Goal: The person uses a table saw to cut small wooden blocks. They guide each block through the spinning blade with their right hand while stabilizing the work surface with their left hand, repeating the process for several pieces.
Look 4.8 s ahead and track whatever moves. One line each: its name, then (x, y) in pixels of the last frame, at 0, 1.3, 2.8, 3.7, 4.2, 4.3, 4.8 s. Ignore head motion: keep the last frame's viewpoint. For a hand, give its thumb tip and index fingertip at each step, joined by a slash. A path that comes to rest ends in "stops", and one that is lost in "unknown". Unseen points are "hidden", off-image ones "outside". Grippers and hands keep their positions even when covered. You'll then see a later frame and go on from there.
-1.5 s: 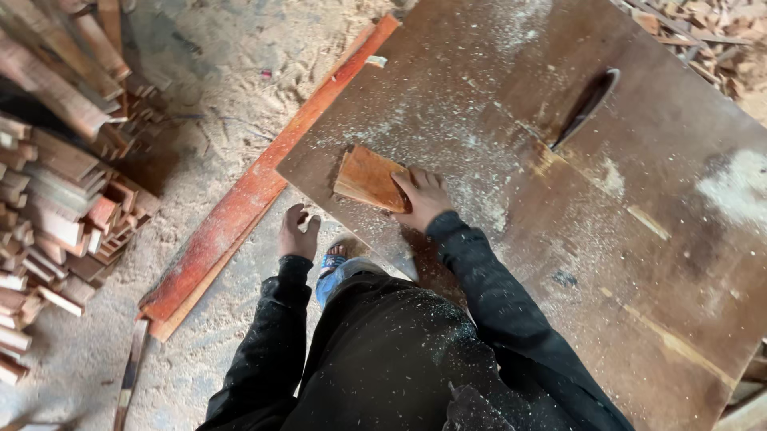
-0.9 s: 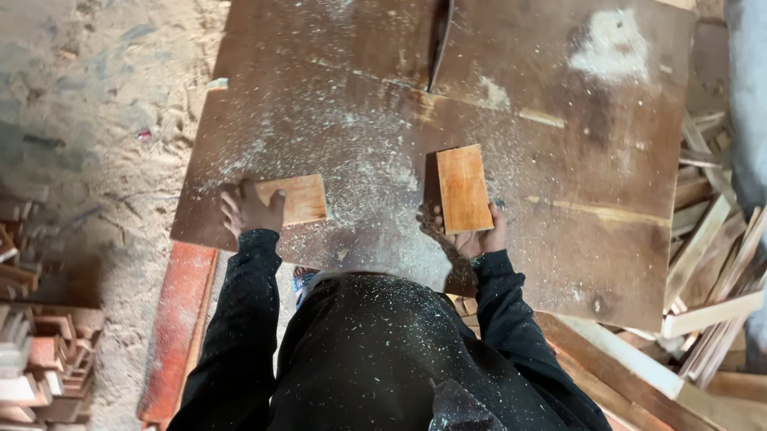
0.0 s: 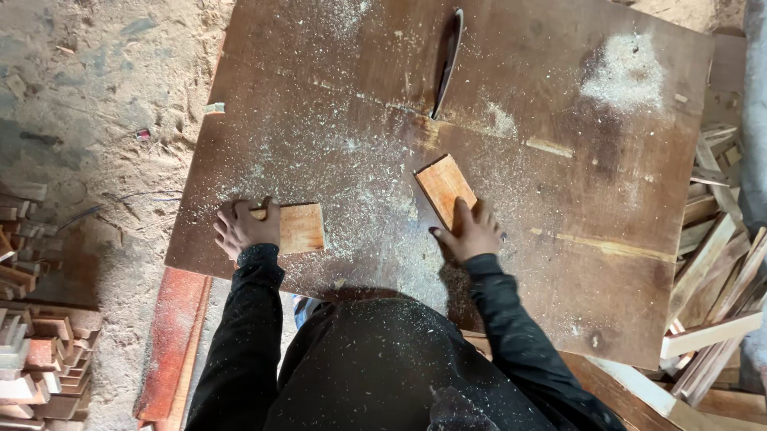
reddish-orange wooden block: (449, 194) (453, 102) (448, 116) (455, 168) (452, 204) (440, 188) (447, 153)
right hand: (442, 227)/(466, 204) (442, 126)/(465, 101) (447, 165)/(452, 130) (434, 204)/(456, 183) (437, 185)/(457, 167) (422, 208)/(449, 171) (443, 184)/(458, 161)

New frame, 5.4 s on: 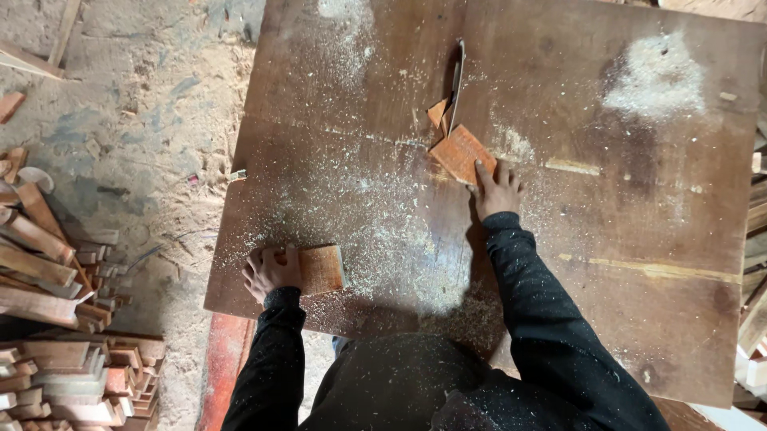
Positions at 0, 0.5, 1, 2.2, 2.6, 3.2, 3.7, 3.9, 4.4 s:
reddish-orange wooden block: (466, 157) (469, 135) (467, 164) (467, 140) (461, 161) (465, 145) (469, 130) (467, 156) (468, 148)
right hand: (468, 187)/(479, 164) (474, 164)/(480, 141) (469, 197)/(474, 172) (467, 176)/(472, 148) (457, 203)/(464, 178) (454, 181)/(463, 161) (461, 169)/(464, 146) (463, 201)/(465, 172) (463, 186)/(468, 166)

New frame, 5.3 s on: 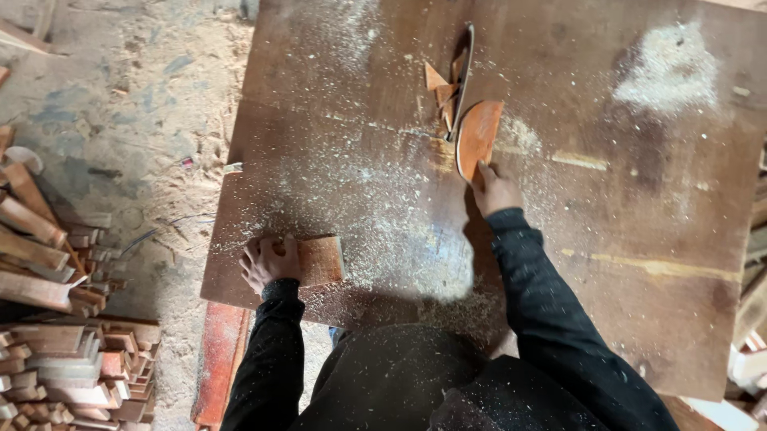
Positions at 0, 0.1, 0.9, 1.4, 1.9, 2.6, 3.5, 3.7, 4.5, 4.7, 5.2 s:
reddish-orange wooden block: (478, 140) (483, 163) (485, 156) (477, 149) (476, 149) (471, 138) (468, 147) (468, 142) (473, 158) (472, 156) (467, 152)
right hand: (479, 183)/(482, 165) (483, 208)/(493, 187) (497, 182)/(481, 153) (483, 179)/(477, 150) (477, 177)/(478, 150) (465, 168)/(472, 140) (460, 175)/(470, 149) (457, 169)/(471, 144) (473, 199)/(483, 167) (478, 199)/(483, 174) (466, 195)/(475, 168)

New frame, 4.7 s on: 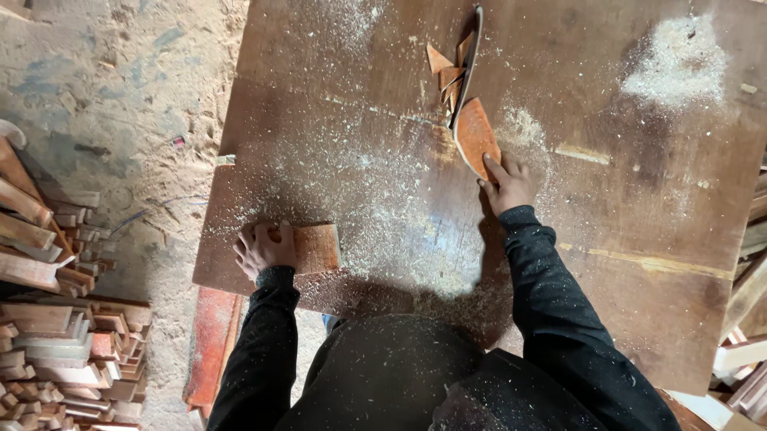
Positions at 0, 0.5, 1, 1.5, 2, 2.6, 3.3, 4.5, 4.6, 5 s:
reddish-orange wooden block: (477, 139) (472, 135) (472, 129) (477, 113) (475, 133) (481, 109) (484, 116) (497, 105) stops
right hand: (481, 183)/(487, 158) (469, 179)/(479, 152) (461, 173)/(475, 149) (459, 155)/(474, 132) (481, 186)/(483, 154) (468, 159)/(481, 127) (483, 155)/(481, 124) (474, 146)/(491, 114) stops

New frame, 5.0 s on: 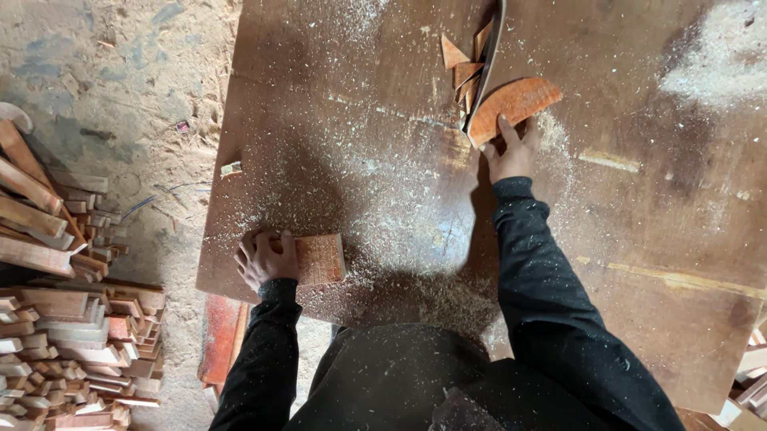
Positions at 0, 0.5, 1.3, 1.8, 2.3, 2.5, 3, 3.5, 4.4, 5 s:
reddish-orange wooden block: (513, 107) (517, 97) (450, 244) (414, 255) (2, 237) hidden hidden hidden hidden hidden
pale orange wooden block: (307, 260) (307, 260) (307, 260) (307, 260) (307, 260) (307, 260) (300, 247) (329, 255) (473, 217) (473, 207)
left hand: (286, 234)/(276, 240) (285, 232)/(274, 240) (287, 222)/(265, 223) (414, 282)/(406, 260) (83, 260)/(95, 254) (144, 263)/(149, 267) (325, 251)/(293, 209) (340, 274)/(344, 228) (299, 231)/(274, 216) (296, 230)/(276, 219)
right hand: (485, 148)/(502, 118) (485, 132)/(505, 105) (433, 281)/(460, 258) (420, 307)/(429, 271) (453, 289)/(454, 273) (441, 285)/(443, 270) (436, 288)/(435, 274) (440, 293)/(451, 270) (472, 250)/(491, 219) (463, 238)/(495, 201)

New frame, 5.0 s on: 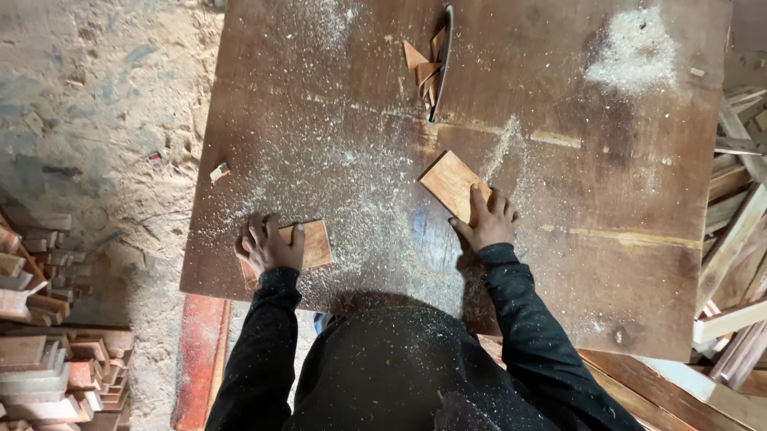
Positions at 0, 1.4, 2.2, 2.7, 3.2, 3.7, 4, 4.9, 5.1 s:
pale orange wooden block: (459, 189) (464, 104) (458, 131) (458, 109) (459, 131) (453, 125) (456, 108) (457, 99) (453, 148)
right hand: (452, 221)/(477, 184) (456, 139)/(480, 108) (446, 168)/(473, 136) (443, 147)/(473, 116) (444, 184)/(470, 139) (449, 172)/(463, 137) (448, 158)/(464, 121) (452, 145)/(465, 108) (445, 192)/(463, 157)

